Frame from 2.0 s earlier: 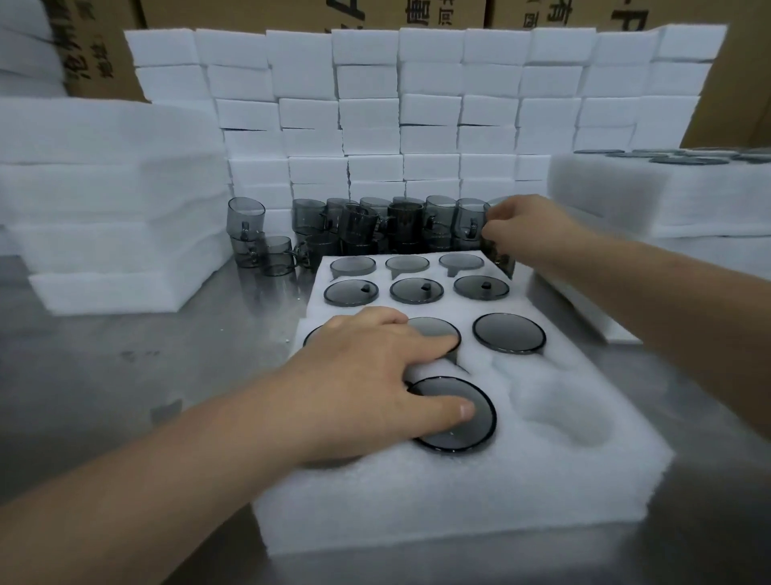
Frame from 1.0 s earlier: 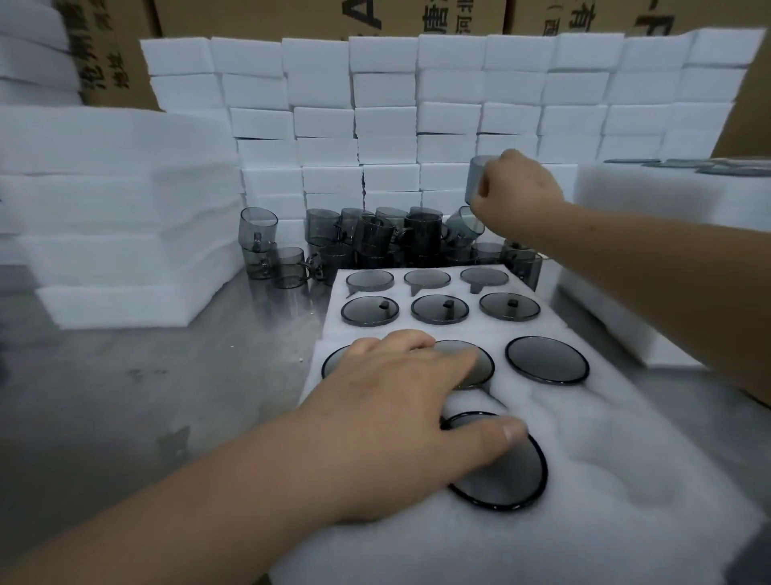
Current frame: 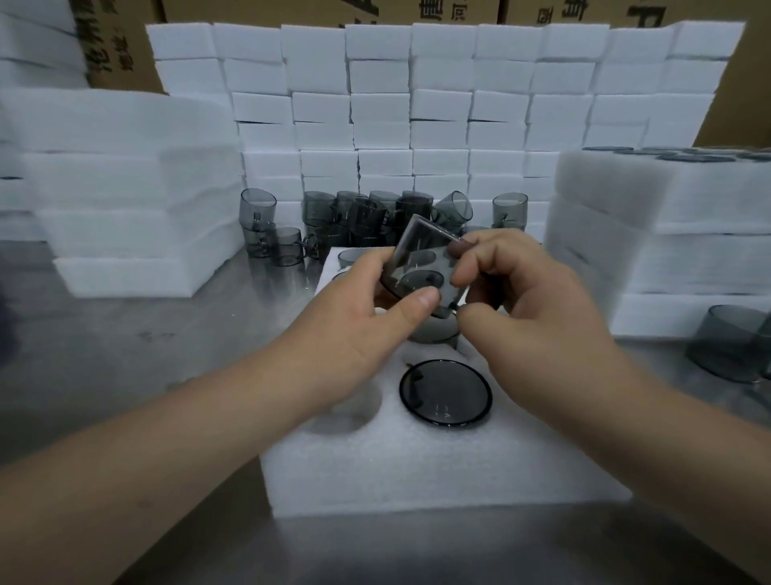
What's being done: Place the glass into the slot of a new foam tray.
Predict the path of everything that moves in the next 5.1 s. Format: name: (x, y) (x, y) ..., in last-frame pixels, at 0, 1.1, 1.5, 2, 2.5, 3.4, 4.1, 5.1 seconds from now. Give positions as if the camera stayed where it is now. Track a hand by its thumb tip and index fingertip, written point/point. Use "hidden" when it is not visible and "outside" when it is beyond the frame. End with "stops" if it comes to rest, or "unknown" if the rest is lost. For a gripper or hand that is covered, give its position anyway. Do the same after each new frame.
smoky gray glass mug: (424, 265) (439, 254) (441, 256) (443, 250) (456, 255) (462, 263) (431, 246) (456, 268)
left hand: (444, 288)/(431, 265) (401, 252)/(456, 266) (408, 251)/(451, 290) (384, 245)/(431, 287) (397, 254)/(418, 268) (434, 305)/(416, 228) (438, 305)/(392, 214) (450, 323)/(454, 212)
right hand: (464, 311)/(441, 281) (466, 247)/(431, 237) (472, 245)/(429, 251) (459, 261)/(443, 224) (442, 276)/(470, 219) (401, 313)/(461, 229) (439, 311)/(458, 203) (415, 306)/(456, 231)

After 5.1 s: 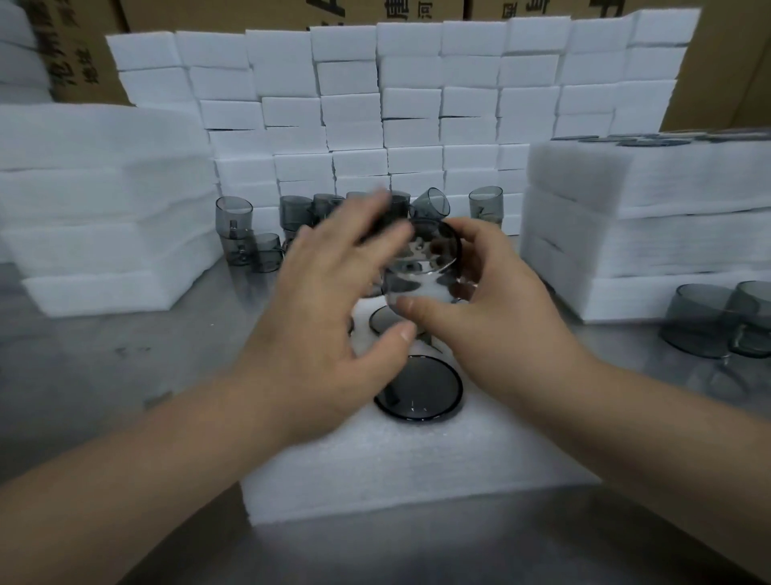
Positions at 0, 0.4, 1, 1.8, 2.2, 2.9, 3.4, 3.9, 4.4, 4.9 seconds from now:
smoky gray glass mug: (422, 263) (421, 253) (390, 278) (380, 268) (383, 278) (390, 251) (392, 249) (392, 252) (393, 252) (386, 256)
left hand: (415, 318)/(412, 208) (421, 331)/(401, 193) (371, 246)/(366, 237) (423, 318)/(400, 259) (423, 315)/(418, 309) (394, 314)/(388, 268) (389, 308)/(390, 293) (375, 317)/(385, 291) (371, 316)/(392, 290) (394, 325)/(397, 275)
right hand: (384, 304)/(418, 227) (406, 253)/(450, 199) (434, 262)/(414, 211) (392, 279)/(394, 211) (393, 289)/(405, 240) (403, 271)/(408, 234) (404, 274)/(411, 238) (404, 281)/(412, 226) (404, 277)/(412, 234) (396, 285)/(405, 247)

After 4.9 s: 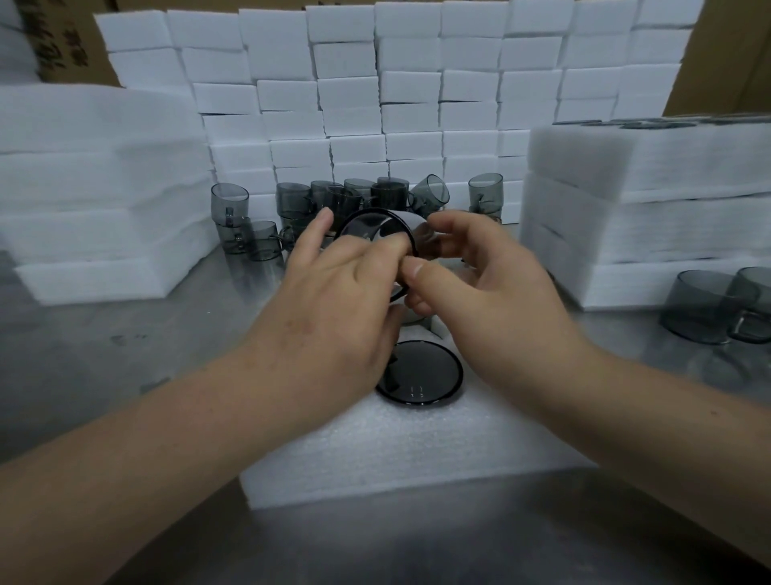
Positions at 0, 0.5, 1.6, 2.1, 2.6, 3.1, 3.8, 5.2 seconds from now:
smoky gray glass mug: (385, 239) (395, 243) (425, 218) (410, 221) (390, 220) (400, 278) (436, 263) (523, 346)
left hand: (393, 310)/(396, 260) (412, 298)/(401, 251) (383, 239)/(383, 230) (403, 279)/(373, 206) (403, 271)/(352, 177) (395, 258)/(384, 210) (417, 296)/(389, 198) (441, 357)/(443, 310)
right hand: (396, 267)/(404, 229) (403, 252)/(421, 207) (452, 247)/(453, 190) (437, 239)/(442, 190) (444, 232)/(413, 193) (405, 255)/(407, 193) (435, 229)/(429, 194) (506, 363)/(471, 320)

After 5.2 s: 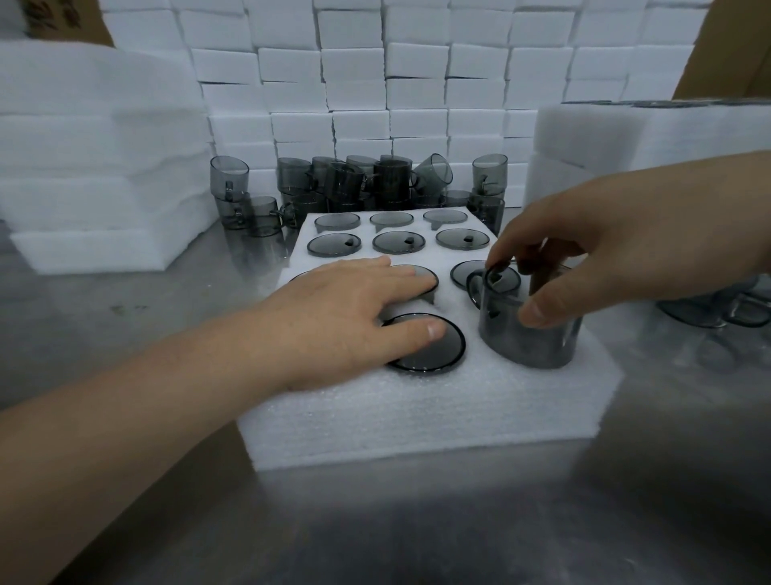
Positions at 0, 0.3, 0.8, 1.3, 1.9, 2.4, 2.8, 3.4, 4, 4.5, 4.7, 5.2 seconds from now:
smoky gray glass mug: (529, 316) (531, 319) (526, 324) (528, 328) (530, 329) (528, 333) stops
smoky gray glass mug: (485, 212) (485, 212) (485, 212) (485, 212) (485, 212) (485, 212) (485, 212) (485, 212) (485, 212) (472, 204) (470, 202) (438, 113)
left hand: (445, 328)/(446, 286) (442, 325)/(442, 284) (439, 324)/(433, 283) (438, 325)/(447, 278) (442, 328)/(447, 288) (442, 317)/(439, 322) (435, 320)/(437, 315) (445, 321)/(448, 276) (439, 327)/(443, 273) (446, 329)/(452, 268) (453, 325)/(448, 271) (454, 284)/(408, 205)
right hand: (513, 331)/(476, 293) (524, 345)/(485, 300) (522, 364)/(460, 312) (527, 375)/(459, 317) (477, 323)/(422, 257) (420, 298)/(383, 245) (416, 319)/(384, 249) (422, 267)/(364, 267) (479, 184)/(466, 174) (461, 224)/(463, 211) (471, 213)/(473, 206) (459, 123)/(448, 81)

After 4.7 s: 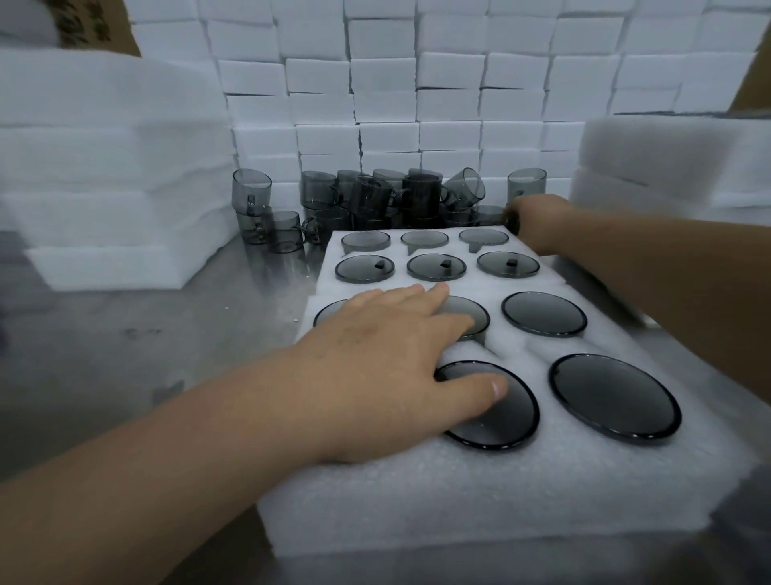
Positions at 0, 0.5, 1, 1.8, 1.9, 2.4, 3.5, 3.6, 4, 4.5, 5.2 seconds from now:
smoky gray glass mug: (516, 222) (531, 123) (501, 288) hidden hidden hidden hidden hidden hidden hidden hidden
left hand: (517, 378)/(499, 305) (532, 336)/(456, 228) (510, 289)/(408, 187) (469, 259)/(457, 227) (468, 261)/(464, 225) (480, 267)/(494, 220) (511, 331)/(469, 161) (514, 334)/(495, 191) (493, 293)/(462, 228) (460, 259)/(444, 259) (479, 304)/(455, 164)
right hand: (508, 231)/(509, 224) (514, 135)/(502, 88) (501, 277)/(452, 219) (504, 217)/(493, 153) (497, 207)/(482, 161) (523, 205)/(469, 151) (494, 234)/(490, 172) (491, 238)/(479, 181) (546, 179)/(484, 196) (548, 186)/(477, 195) (493, 238)/(472, 156)

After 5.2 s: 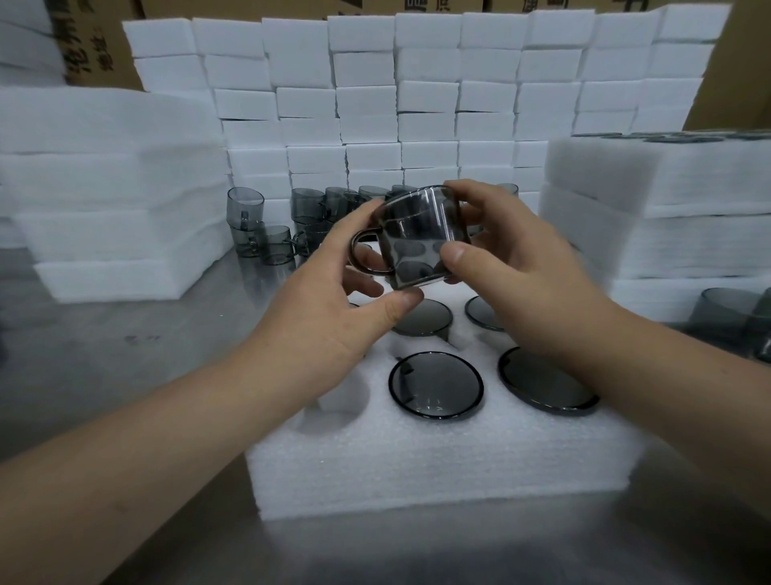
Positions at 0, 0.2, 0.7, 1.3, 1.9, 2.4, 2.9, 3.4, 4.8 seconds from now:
smoky gray glass mug: (420, 236) (422, 239) (454, 216) (409, 227) (377, 236) (390, 246) (418, 253) (429, 262) (432, 264)
left hand: (430, 302)/(411, 187) (428, 300)/(399, 183) (403, 279)/(414, 207) (417, 263)/(420, 193) (412, 272)/(397, 219) (417, 294)/(402, 193) (402, 302)/(422, 199) (436, 303)/(424, 205) (394, 251)/(411, 225)
right hand: (437, 247)/(424, 180) (434, 257)/(428, 195) (429, 242)/(485, 184) (440, 247)/(444, 181) (454, 248)/(436, 176) (433, 237)/(424, 232) (438, 234)/(433, 238) (438, 229)/(419, 228) (422, 262)/(421, 209)

